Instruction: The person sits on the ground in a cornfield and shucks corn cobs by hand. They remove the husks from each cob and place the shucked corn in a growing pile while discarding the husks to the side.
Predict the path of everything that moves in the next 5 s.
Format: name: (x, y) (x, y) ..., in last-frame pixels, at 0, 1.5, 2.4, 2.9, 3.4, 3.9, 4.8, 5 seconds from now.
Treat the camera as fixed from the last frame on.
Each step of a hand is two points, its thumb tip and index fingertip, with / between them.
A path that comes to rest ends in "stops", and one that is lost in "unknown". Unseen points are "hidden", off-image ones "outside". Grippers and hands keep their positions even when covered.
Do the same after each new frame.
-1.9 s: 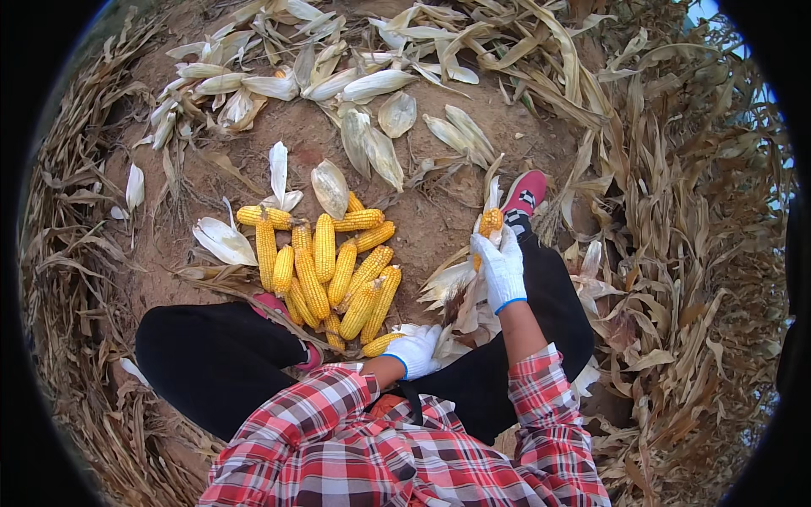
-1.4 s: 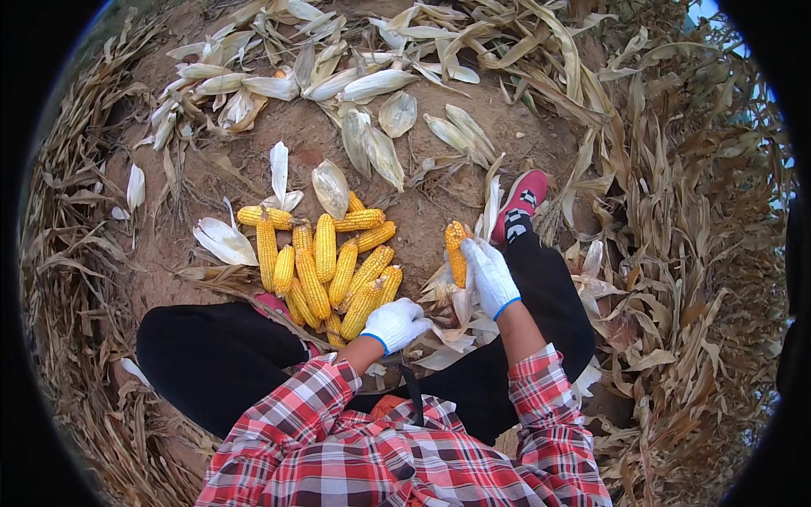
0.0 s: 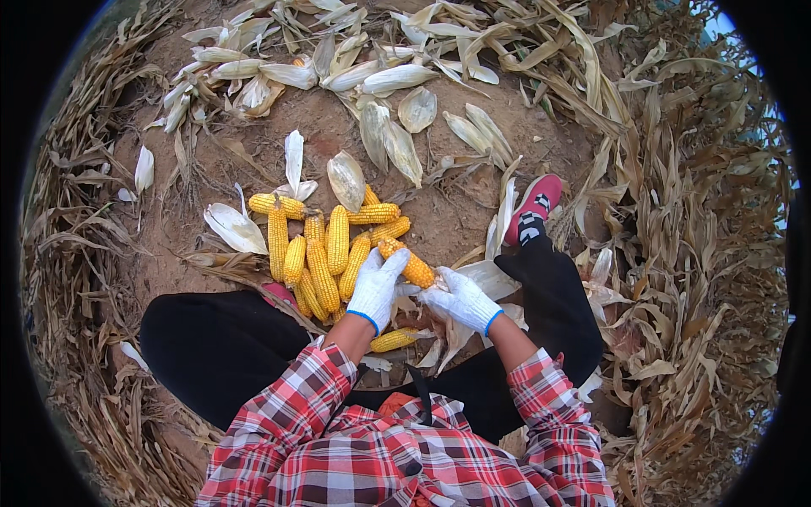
orange-yellow corn cob: (407, 262) (405, 291) (396, 300) (379, 304) (376, 306) (426, 332) (380, 338) (325, 284)
small pale corn husk bunch: (444, 311) (415, 342) (410, 363) (398, 368) hidden hidden hidden (433, 343)
left hand: (402, 253)/(404, 247) (418, 265)/(417, 266) (394, 264)/(404, 280) (368, 270)/(385, 282) (370, 260)/(376, 260) (440, 337)/(444, 328) (385, 287)/(397, 306) (303, 225)/(328, 237)
right hand: (423, 297)/(431, 277) (392, 344)/(414, 337) (385, 348)/(396, 343) (373, 348)/(380, 341) (370, 344)/(373, 324) (376, 379)/(369, 359) (390, 376)/(395, 364) (405, 310)/(408, 271)

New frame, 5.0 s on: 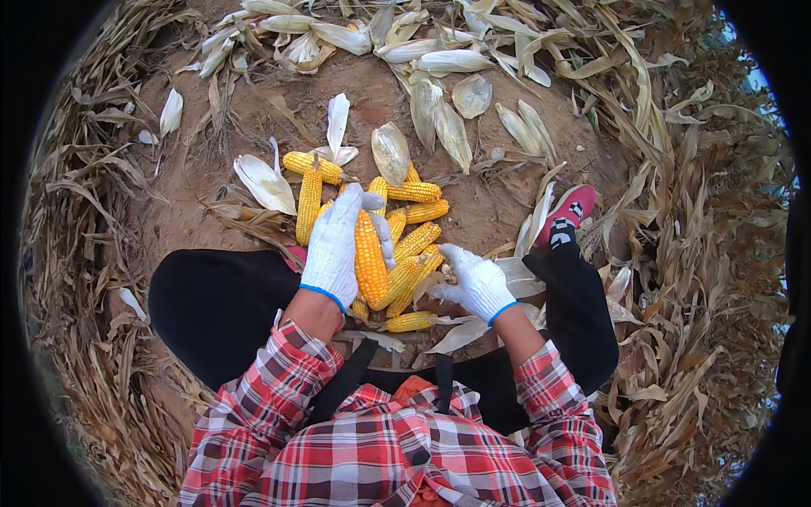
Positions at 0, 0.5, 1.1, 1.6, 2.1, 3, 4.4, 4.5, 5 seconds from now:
orange-yellow corn cob: (369, 257) (299, 251) (312, 259) (321, 251) (317, 252) hidden hidden hidden hidden
medium ear of corn: (452, 61) (452, 61) (452, 61) (452, 61) (452, 61) (452, 61) (452, 61) (458, 60) (444, 93)
large ear of corn: (407, 51) (407, 51) (407, 51) (407, 51) (407, 51) (407, 51) (407, 51) (398, 54) (364, 87)
loose white corn husks: hidden hidden hidden hidden (556, 391) (611, 235) hidden hidden hidden
left hand: (355, 191)/(379, 209) (280, 179)/(310, 187) (292, 187)/(322, 197) (311, 185)/(332, 195) (294, 183)/(320, 193) (368, 235)/(368, 235) (326, 109)/(332, 93) (325, 104)/(332, 89) (326, 100)/(331, 81)
right hand: (434, 295)/(442, 255) (468, 329)/(469, 321) (565, 237)/(573, 223) (490, 350)/(494, 341) (550, 350)/(553, 338) (628, 227)/(634, 217) (427, 72)/(419, 46) (424, 76)/(419, 47) (394, 93)/(388, 82)

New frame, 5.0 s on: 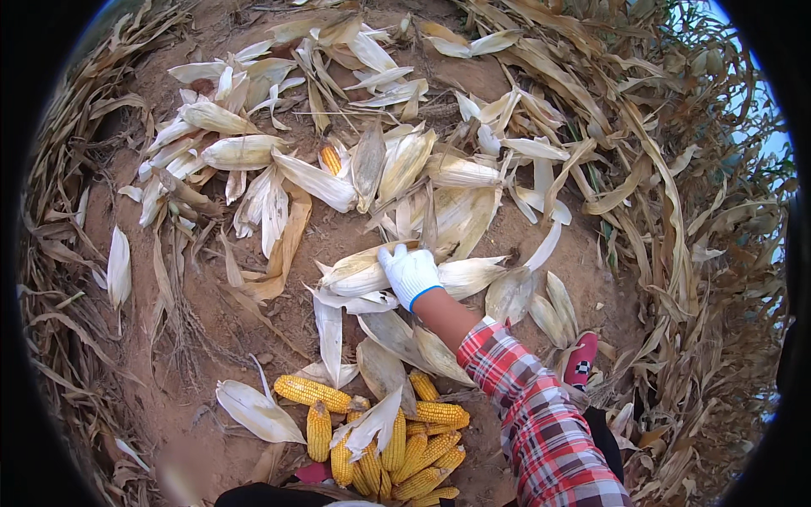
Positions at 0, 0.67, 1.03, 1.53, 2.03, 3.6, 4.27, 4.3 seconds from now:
medium ear of corn: (466, 276) (461, 306) (461, 306) (461, 306) (461, 306) (467, 304) outside outside
large ear of corn: (364, 271) (384, 304) stops
bunch of weathered corn husks: (412, 347) (387, 391) (383, 385) (390, 403) (664, 380) hidden hidden hidden
left hand: outside outside outside outside outside outside outside/(425, 488) outside/(434, 491)
right hand: (400, 270)/(391, 251) (374, 385)/(383, 328) (382, 367)/(384, 346) (395, 361)/(398, 343) (664, 361)/(669, 351) (443, 297)/(468, 296) outside/(462, 490) outside/(473, 487)

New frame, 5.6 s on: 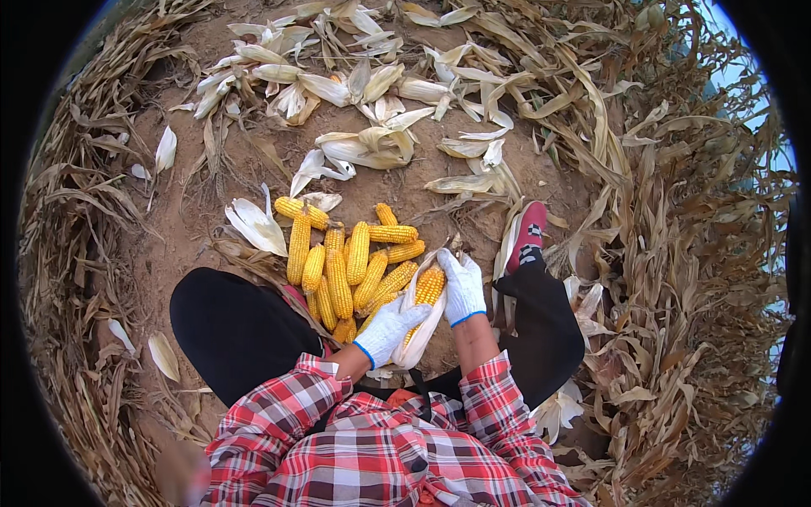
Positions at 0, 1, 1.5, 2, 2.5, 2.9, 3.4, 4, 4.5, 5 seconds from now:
medium ear of corn: (423, 304) (408, 290) (395, 270) (349, 268) (351, 261) (334, 231) stops
large ear of corn: (365, 148) (365, 148) (365, 148) (365, 148) (365, 148) (365, 148) (365, 148) (361, 155) (418, 229) (419, 311)
corn husk with brown silk: hidden (434, 315) (468, 318) (439, 365) (610, 389) hidden hidden hidden hidden hidden
left hand: (427, 307)/(430, 302) (416, 276)/(416, 273) (370, 237)/(382, 242) (336, 242)/(330, 263) (330, 243)/(338, 261) (341, 224)/(344, 229) (298, 158)/(310, 152) (355, 179)/(354, 172) (409, 248)/(405, 209) (426, 312)/(426, 302)
right hand: (442, 253)/(440, 249) (481, 240)/(464, 251) (557, 275)/(537, 287) (470, 354)/(475, 356) (626, 352)/(643, 344) (526, 251)/(535, 234) (389, 185)/(402, 168) (375, 178)/(382, 181) (482, 218)/(449, 245) (440, 279)/(433, 269)

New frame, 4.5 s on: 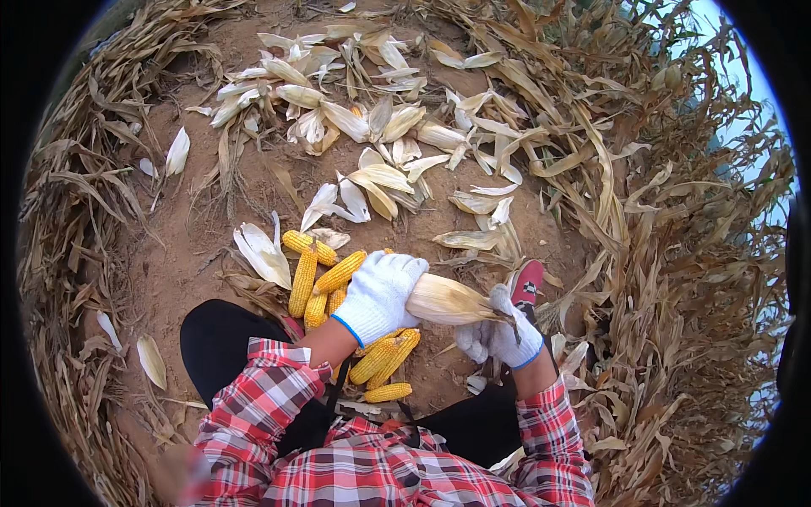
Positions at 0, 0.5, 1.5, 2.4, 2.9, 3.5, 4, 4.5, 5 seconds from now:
large ear of corn: (437, 299) (425, 368) (373, 314) (382, 299) (412, 333) (412, 351) (412, 361) stops
tan husk leaf: hidden hidden (469, 368) (615, 365) hidden hidden hidden hidden hidden
left hand: (422, 308)/(422, 271) (431, 369)/(428, 356) (359, 291)/(372, 293) (358, 267)/(395, 271) (402, 320)/(416, 314) (413, 336)/(416, 326) (427, 363)/(417, 334) (423, 359)/(417, 330) (428, 368)/(416, 331)
right hand: (496, 294)/(460, 312) (445, 338)/(439, 327) (490, 348)/(469, 356) (600, 374)/(632, 362) (419, 339)/(423, 324) (443, 349)/(440, 345) (425, 354)/(429, 345) (439, 347)/(436, 335) (441, 333)/(443, 324)

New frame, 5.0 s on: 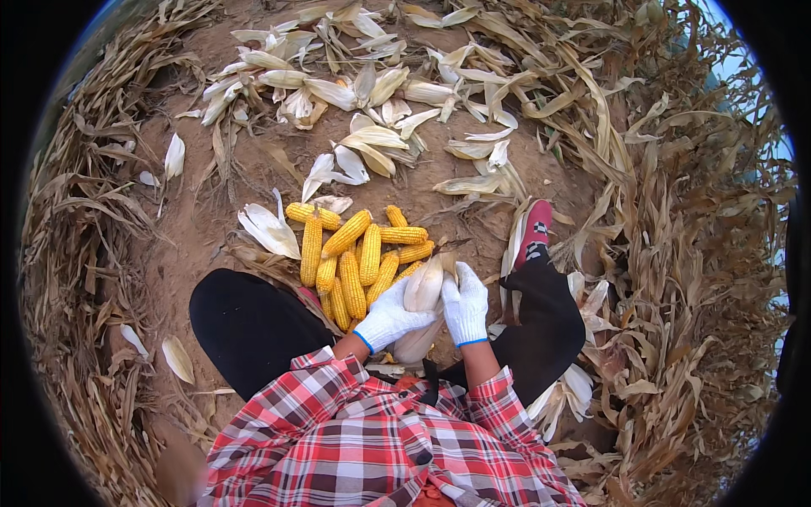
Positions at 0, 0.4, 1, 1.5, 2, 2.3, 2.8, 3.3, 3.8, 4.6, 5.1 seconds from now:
large ear of corn: (422, 308) (415, 288) (351, 252) (382, 277) (382, 260) (404, 274) (409, 288) (430, 284) (514, 246) (424, 337) (418, 345)
long cream corn husk bunch: hidden hidden (445, 316) (446, 229) (539, 251) (596, 308) stops
pinkish inner corn husk: hidden hidden hidden hidden hidden hidden hidden (401, 285) (400, 263) (404, 208) (463, 207)
left hand: (439, 312)/(425, 278) (428, 293)/(410, 267) (321, 225)/(337, 227) (354, 246)/(373, 249) (355, 228)/(383, 237) (380, 239)/(407, 243) (384, 261)/(389, 256) (394, 267)/(398, 259) (375, 271)/(384, 276) (452, 310)/(449, 296) (449, 321)/(447, 305)
right hand: (448, 276)/(450, 267) (454, 260)/(451, 257) (483, 325)/(491, 297) (424, 287)/(438, 260) (551, 304)/(543, 300) (620, 319)/(654, 307) (411, 299)/(422, 273) (435, 285)/(437, 275) (507, 244)/(521, 237) (419, 268)/(428, 238) (455, 238)/(449, 251)

